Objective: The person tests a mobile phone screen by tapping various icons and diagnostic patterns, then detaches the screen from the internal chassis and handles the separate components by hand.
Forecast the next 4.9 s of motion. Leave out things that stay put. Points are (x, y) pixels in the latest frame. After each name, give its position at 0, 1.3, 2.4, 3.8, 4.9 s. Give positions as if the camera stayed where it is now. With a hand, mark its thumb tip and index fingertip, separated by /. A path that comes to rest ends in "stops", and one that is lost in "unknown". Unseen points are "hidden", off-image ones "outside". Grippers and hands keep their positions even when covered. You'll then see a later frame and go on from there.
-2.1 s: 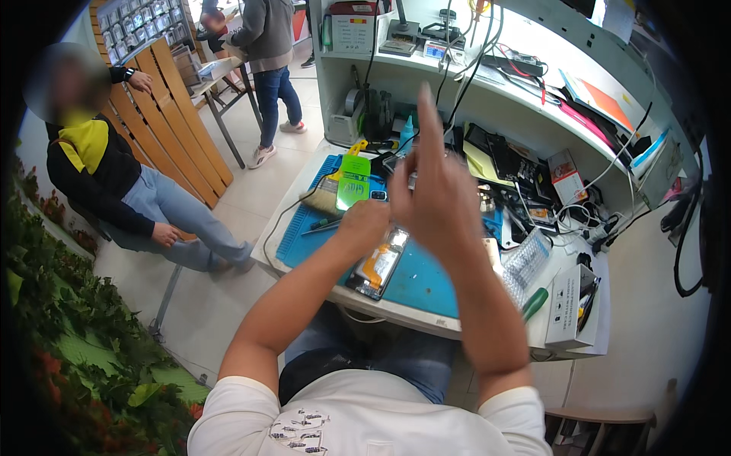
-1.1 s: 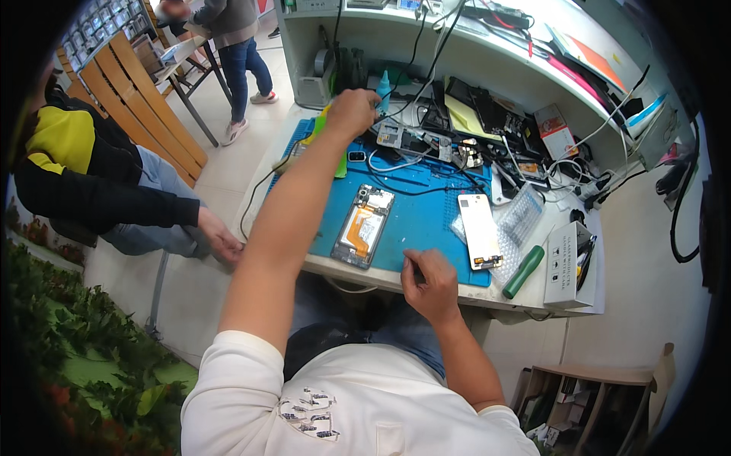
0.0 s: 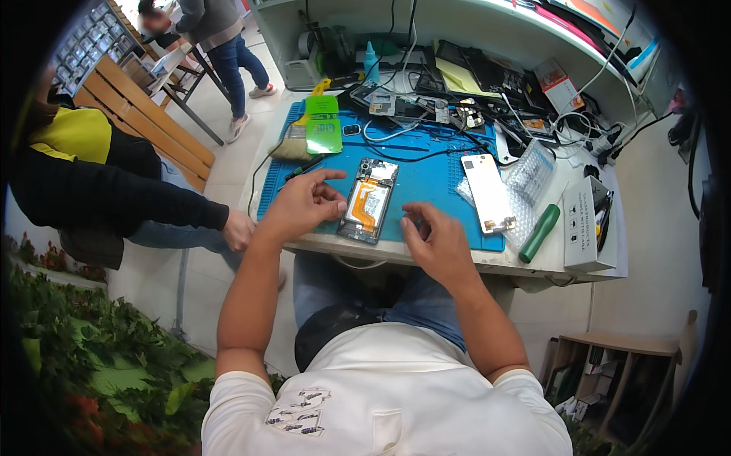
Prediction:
left hand: (345, 207)/(344, 178) (347, 179)/(364, 164) (287, 75)/(288, 64) (296, 62)/(281, 50) (317, 84)/(322, 89)
right hand: (406, 223)/(407, 211) (406, 227)/(410, 224) (408, 227)/(410, 224) (411, 228)/(412, 226) (399, 183)/(401, 176)

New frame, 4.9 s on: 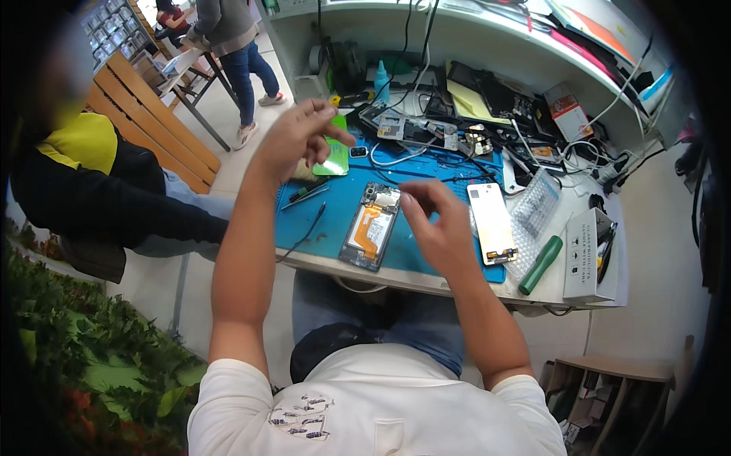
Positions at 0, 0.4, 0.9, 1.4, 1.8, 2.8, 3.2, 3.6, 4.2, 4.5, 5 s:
small piece of clear tape: hidden (370, 160) (366, 165) (381, 179) (384, 187) (378, 188) (375, 186) hidden hidden hidden hidden
left hand: (328, 103)/(333, 108) (336, 130)/(348, 138) (352, 164)/(351, 157) (375, 177)/(368, 180) (377, 183)/(372, 185) (377, 185)/(371, 181) (370, 183)/(371, 174) (372, 193)/(378, 182) (361, 197)/(371, 186) (356, 204)/(368, 193) (367, 191)/(373, 181)
right hand: (406, 212)/(408, 204) (373, 162)/(372, 161) (370, 170)/(373, 174) (389, 179)/(391, 179) (393, 185)/(393, 179) (378, 197)/(381, 190) (378, 197)/(381, 188) (380, 198)/(383, 187) (399, 202)/(384, 189) (398, 205)/(383, 192) (408, 192)/(393, 175)

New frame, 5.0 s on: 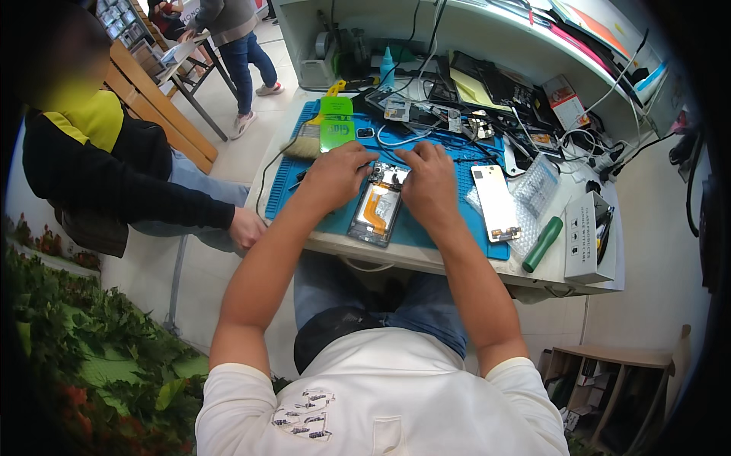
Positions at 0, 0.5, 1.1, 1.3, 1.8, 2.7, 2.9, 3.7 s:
opened smartphone with orange flex cable: (378, 204) (378, 204) (378, 204) (378, 200) (380, 190) (406, 180) (405, 201) (408, 209)
left hand: (371, 172)/(377, 163) (375, 176)/(379, 169) (357, 209)/(355, 190) (366, 216)/(363, 194) (363, 199)/(363, 186) (403, 196)/(394, 165) (375, 218)/(386, 161) (382, 233)/(388, 185)
right hand: (410, 173)/(396, 156) (432, 190)/(420, 171) (404, 214)/(407, 197) (386, 206)/(401, 189) (394, 200)/(401, 177) (400, 215)/(407, 178) (427, 212)/(410, 193) (429, 241)/(438, 193)

